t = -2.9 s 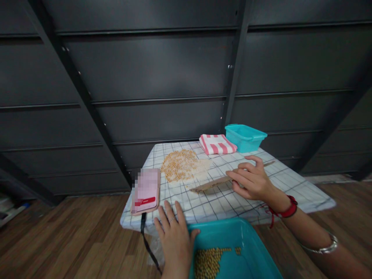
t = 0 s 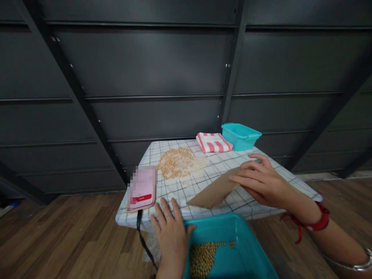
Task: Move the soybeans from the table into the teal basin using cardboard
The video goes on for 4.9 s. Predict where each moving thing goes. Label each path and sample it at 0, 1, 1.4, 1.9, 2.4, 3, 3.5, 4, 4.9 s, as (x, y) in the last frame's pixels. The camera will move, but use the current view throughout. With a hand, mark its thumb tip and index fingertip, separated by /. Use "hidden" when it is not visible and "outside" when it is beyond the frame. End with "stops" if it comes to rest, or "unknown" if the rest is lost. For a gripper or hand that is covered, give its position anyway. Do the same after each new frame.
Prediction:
brown cardboard piece: (224, 185) (228, 173) (227, 171) (226, 171) (225, 188) (228, 189) (231, 193) (232, 197) (238, 193)
right hand: (245, 180)/(230, 181) (243, 170)/(224, 170) (235, 166)/(215, 164) (237, 167)/(216, 165) (232, 196)/(218, 196) (238, 193)/(223, 195) (244, 197)/(229, 199) (245, 203)/(232, 203) (251, 195)/(237, 196)

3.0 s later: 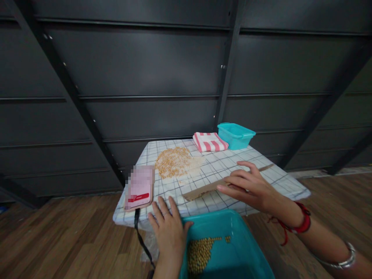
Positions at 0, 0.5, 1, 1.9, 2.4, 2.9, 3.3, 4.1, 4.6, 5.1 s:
brown cardboard piece: (221, 184) (225, 188) (225, 191) (231, 187) (239, 187) (229, 193) (235, 201) (226, 190) (214, 169) (220, 173)
right hand: (230, 187)/(217, 189) (236, 191)/(222, 192) (237, 196)/(224, 196) (242, 189)/(229, 189) (257, 183)/(238, 186) (239, 194)/(227, 194) (245, 202)/(243, 199) (239, 198)/(224, 199) (219, 173)/(206, 173) (231, 172)/(217, 172)

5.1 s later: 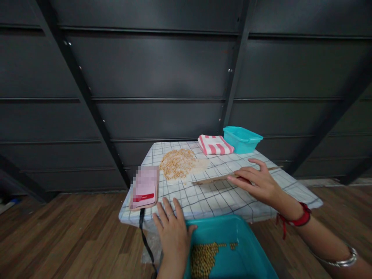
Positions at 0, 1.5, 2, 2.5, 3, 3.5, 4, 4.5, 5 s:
brown cardboard piece: (229, 177) (205, 169) (205, 171) (207, 172) (208, 178) (205, 176) (210, 183) (220, 184) (217, 177)
small batch of soybeans: hidden hidden (185, 184) (185, 187) (184, 188) (184, 190) (187, 190) (190, 191) (187, 193)
right hand: (241, 176)/(226, 176) (212, 170)/(201, 169) (210, 172)/(199, 172) (217, 173)/(207, 172) (218, 180)/(207, 180) (217, 176)/(206, 175) (225, 183)/(215, 185) (239, 182)/(229, 185) (232, 177)/(220, 179)

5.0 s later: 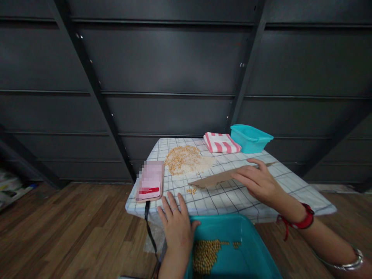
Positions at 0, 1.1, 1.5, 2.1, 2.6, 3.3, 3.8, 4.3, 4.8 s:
brown cardboard piece: (227, 175) (225, 185) (224, 181) (223, 184) (226, 185) (228, 189) (239, 187) (237, 184) (238, 190)
small batch of soybeans: (193, 190) (196, 188) (195, 191) (197, 188) (195, 197) (195, 197) (195, 197) stops
right hand: (243, 176)/(230, 178) (244, 181)/(229, 184) (240, 180)/(227, 183) (241, 183)/(226, 186) (249, 181)/(232, 185) (249, 184)/(234, 189) (260, 185)/(245, 189) (258, 182)/(244, 186) (259, 191)/(246, 193)

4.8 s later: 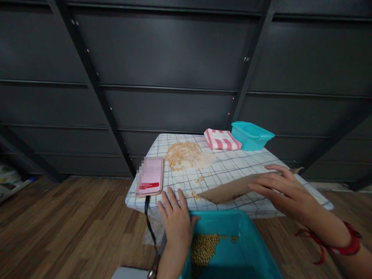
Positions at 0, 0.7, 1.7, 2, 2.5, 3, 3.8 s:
brown cardboard piece: (242, 186) (240, 186) (239, 181) (228, 182) (227, 184) (230, 185) (236, 189)
small batch of soybeans: (196, 195) (198, 199) (198, 200) (198, 200) (198, 203) (198, 194) (200, 181)
right hand: (263, 188)/(249, 189) (263, 186)/(247, 190) (260, 182)/(243, 184) (244, 183)/(232, 186) (252, 179)/(236, 184) (257, 179)/(241, 185) (263, 182)/(248, 188)

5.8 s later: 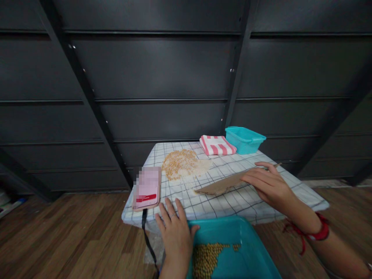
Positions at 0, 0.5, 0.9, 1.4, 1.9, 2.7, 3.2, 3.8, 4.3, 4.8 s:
brown cardboard piece: (232, 181) (229, 182) (234, 187) (241, 193) (247, 190) (259, 210) (243, 194) (247, 197) (247, 193) (245, 190)
small batch of soybeans: (199, 193) hidden hidden hidden (205, 205) (205, 205) (203, 205) (203, 207) hidden hidden
right hand: (252, 178)/(239, 181) (247, 178)/(235, 181) (255, 184)/(242, 187) (265, 191)/(252, 193) (274, 188)/(258, 191) (290, 212)/(270, 209) (268, 192)/(253, 195) (276, 194)/(259, 197) (272, 191)/(257, 193) (268, 189)/(254, 191)

